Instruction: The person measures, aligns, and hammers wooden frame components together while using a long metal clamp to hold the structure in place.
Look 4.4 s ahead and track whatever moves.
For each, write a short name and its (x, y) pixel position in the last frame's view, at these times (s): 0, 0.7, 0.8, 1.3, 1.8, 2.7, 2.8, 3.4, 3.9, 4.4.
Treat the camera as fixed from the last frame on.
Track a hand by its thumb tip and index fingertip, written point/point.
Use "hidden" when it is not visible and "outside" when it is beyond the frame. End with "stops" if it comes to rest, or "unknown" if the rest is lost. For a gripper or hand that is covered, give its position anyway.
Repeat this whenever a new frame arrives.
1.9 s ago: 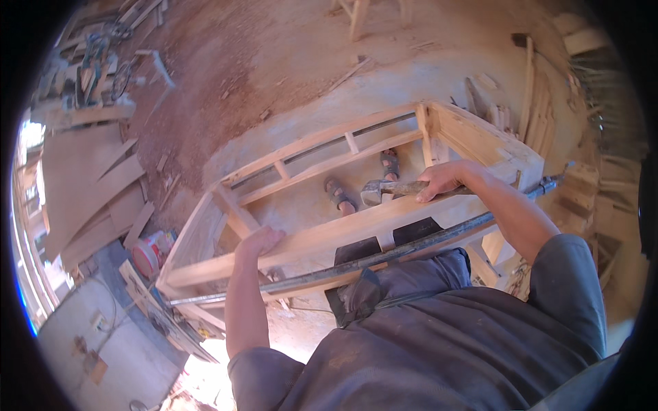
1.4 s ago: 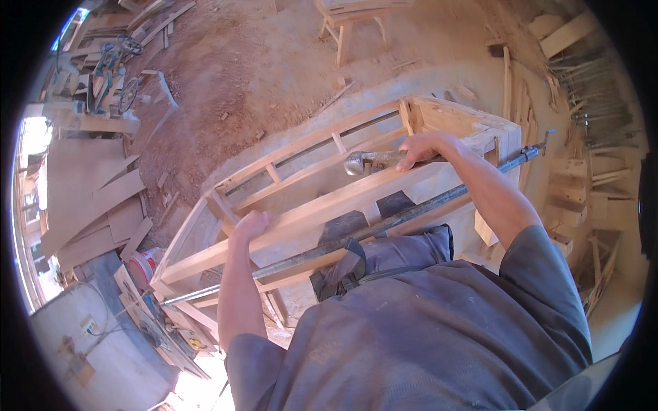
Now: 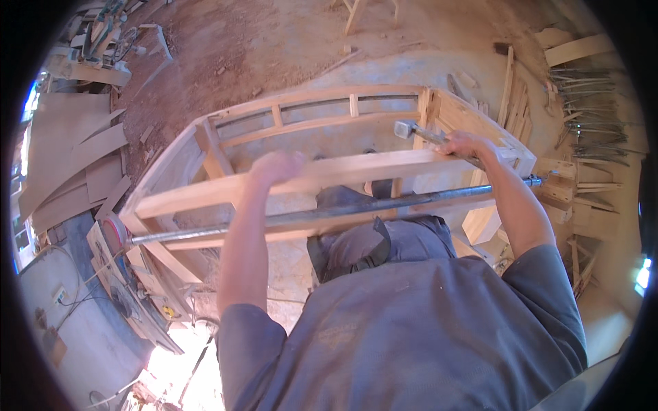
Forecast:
wooden frame with long metal bar clamp: (329, 175) (331, 164) (335, 153) (350, 134) (333, 129) (275, 129) stops
hatchet-style hammer with wooden handle: (437, 140) (476, 188) (462, 237) hidden hidden (332, 248) (314, 246) (270, 153) (267, 37) (245, 64)
left hand: (297, 152)/(283, 168) (272, 131)/(262, 136) (272, 117)/(264, 122) (283, 84)/(285, 87) (290, 79)/(280, 86) (251, 273)/(247, 264) (258, 275)/(254, 266) (191, 166)/(200, 166) (188, 160)/(190, 176) (193, 160)/(191, 176)
right hand: (436, 149)/(446, 150) (455, 201)/(461, 196) (443, 246)/(448, 246) (375, 339)/(374, 339) (383, 333)/(386, 333) (357, 259)/(360, 244) (341, 259)/(347, 243) (318, 155)/(327, 142) (305, 46)/(306, 41) (298, 60)/(296, 59)

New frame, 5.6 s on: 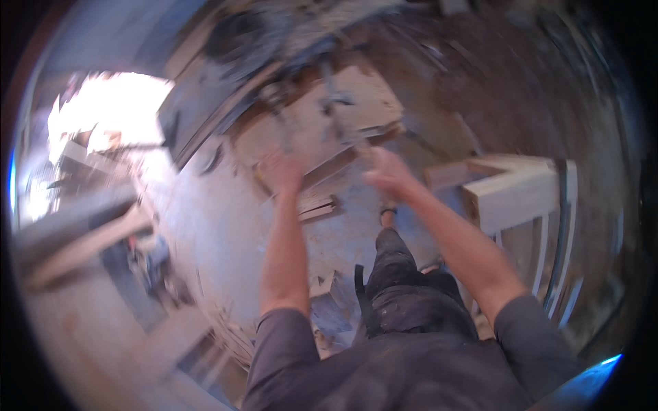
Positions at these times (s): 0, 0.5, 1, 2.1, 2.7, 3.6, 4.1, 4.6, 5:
hatchet-style hammer with wooden handle: (355, 139) (333, 160) (327, 151) stops
yellow and black tape measure: hidden (251, 173) (448, 265) (499, 227) (498, 226) (502, 232) (501, 233) (477, 261) (467, 300)
left hand: (286, 160)/(274, 150) (266, 170)/(259, 163) (452, 270)/(453, 253) (508, 224)/(497, 228) (506, 224)/(495, 230) (509, 226)/(501, 234) (508, 225)/(501, 234) (484, 257)/(478, 265) (474, 290)/(468, 297)
right hand: (363, 179)/(367, 164) (361, 216)/(358, 210) (466, 270)/(462, 265) (527, 292)/(526, 287) (528, 292)/(527, 286) (529, 290)/(526, 287) (530, 290)/(526, 288) (531, 285)/(528, 281) (526, 281)/(521, 273)

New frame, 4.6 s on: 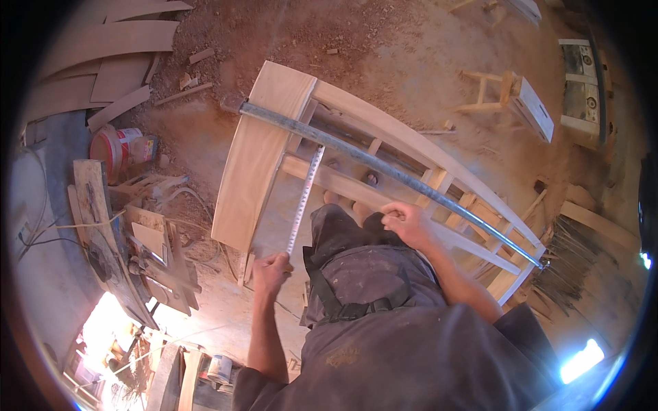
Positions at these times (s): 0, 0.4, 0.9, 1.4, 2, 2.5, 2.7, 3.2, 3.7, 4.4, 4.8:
wooden frame with long metal bar clamp: (391, 180) (391, 180) (391, 180) (391, 180) (391, 180) (391, 180) (391, 180) (391, 180) (348, 167) (317, 163) (316, 167)
hatchet-style hammer with wooden handle: (167, 274) (167, 274) (167, 274) (167, 274) (167, 274) (151, 265) (174, 274) (318, 181) (332, 268) (281, 191) (282, 281)
yellow and black tape measure: (280, 265) (305, 296) (302, 308) (205, 292) (152, 267) hidden hidden hidden hidden hidden hidden
left hand: (285, 255)/(291, 261) (306, 284)/(311, 289) (284, 292)/(293, 291) (196, 289)/(204, 288) (167, 258)/(155, 261) (155, 266)/(157, 264) (156, 260)/(162, 262) (306, 194)/(310, 188) (314, 89)/(324, 70) (312, 90)/(324, 77) (327, 99)/(330, 87)
right hand: (387, 219)/(384, 214) (350, 239)/(346, 230) (375, 169)/(367, 158) (364, 65)/(359, 49) (367, 71)/(370, 55) (322, 141)/(313, 115) (279, 251)/(272, 236) (299, 242)/(308, 230) (338, 261)/(338, 267) (264, 197)/(258, 200) (282, 281)/(280, 277)

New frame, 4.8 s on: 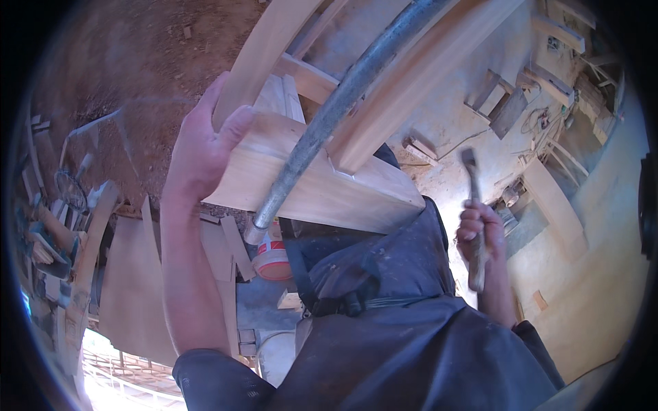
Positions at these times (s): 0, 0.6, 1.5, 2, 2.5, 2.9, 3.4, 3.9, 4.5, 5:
wooden frame with long metal bar clamp: (355, 82) (357, 73) (356, 58) (346, 60) (346, 56) (357, 58) (355, 66) (385, 43) (353, 71) (343, 53)
hatchet-style hammer with wooden handle: (476, 211) (484, 227) (423, 223) (408, 237) (391, 246) (419, 230) (404, 239) (480, 203) (426, 239) (433, 238)
left hand: (252, 108)/(230, 79) (244, 105)/(222, 76) (240, 100)/(225, 72) (224, 90)/(228, 70) (226, 88)/(223, 65) (214, 85)/(210, 65) (197, 85)/(200, 65) (196, 135)/(175, 107) (217, 117)/(208, 87) (239, 118)/(214, 89)
right hand: (475, 204)/(470, 205) (481, 219)/(482, 224) (410, 235)/(413, 242) (400, 247)/(400, 251) (380, 257)/(388, 264) (419, 233)/(421, 239) (397, 244)/(401, 249) (471, 205)/(472, 210) (419, 243)/(419, 240) (428, 236)/(425, 236)

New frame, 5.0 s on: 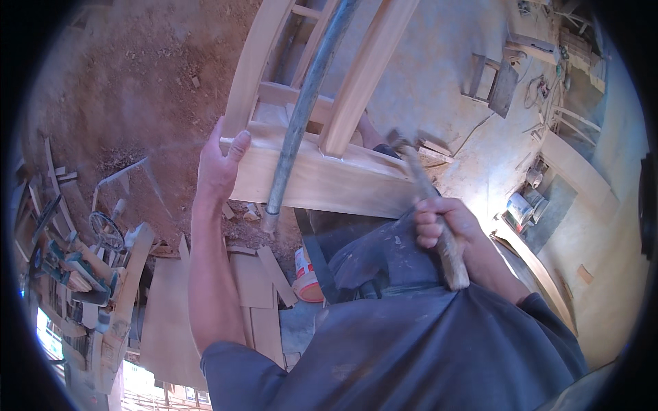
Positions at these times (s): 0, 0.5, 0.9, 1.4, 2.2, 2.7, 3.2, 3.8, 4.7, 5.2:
wooden frame with long metal bar clamp: (324, 72) (320, 72) (349, 5) (339, 20) stops
hatchet-style hammer with wooden handle: (430, 200) (381, 217) (399, 206) (442, 152) (474, 45) (512, 39) hidden hidden (494, 202) (452, 242)
left hand: (248, 133)/(227, 119) (242, 135)/(229, 119) (248, 133)/(230, 117) (311, 113)/(250, 91) (333, 105)/(266, 74) (338, 112)/(267, 90) unknown
right hand: (427, 202)/(425, 203) (369, 221)/(376, 228) (385, 214)/(390, 220) (420, 146)/(426, 148) (444, 40)/(452, 45) (494, 31)/(493, 32) outside unknown

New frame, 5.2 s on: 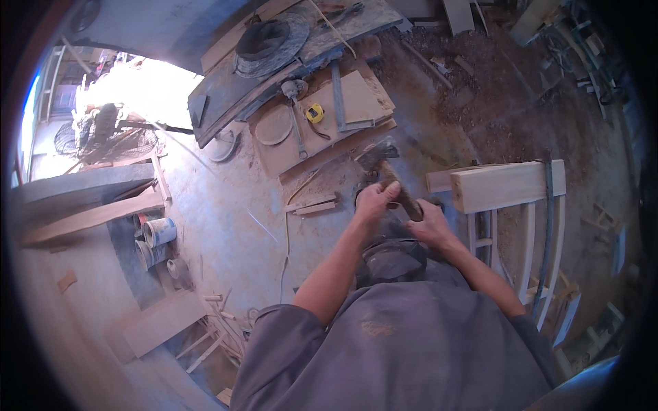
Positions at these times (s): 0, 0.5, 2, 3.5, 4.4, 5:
hatchet-style hammer with wooden handle: (396, 187) (353, 135) (325, 133) (325, 133) (325, 133) hidden
yellow and black tape measure: (315, 113) (315, 112) (453, 218) (484, 216) (442, 237) (469, 375)
left hand: (395, 186)/(397, 188) (321, 127)/(322, 115) (463, 217)/(453, 219) (491, 215)/(482, 217) (451, 238)/(441, 242) (468, 375)/(461, 375)
right hand: (409, 223)/(415, 209) (344, 162)/(348, 157) (535, 288)/(538, 287) (537, 289)/(533, 288) (530, 294)/(535, 292) (470, 376)/(467, 371)

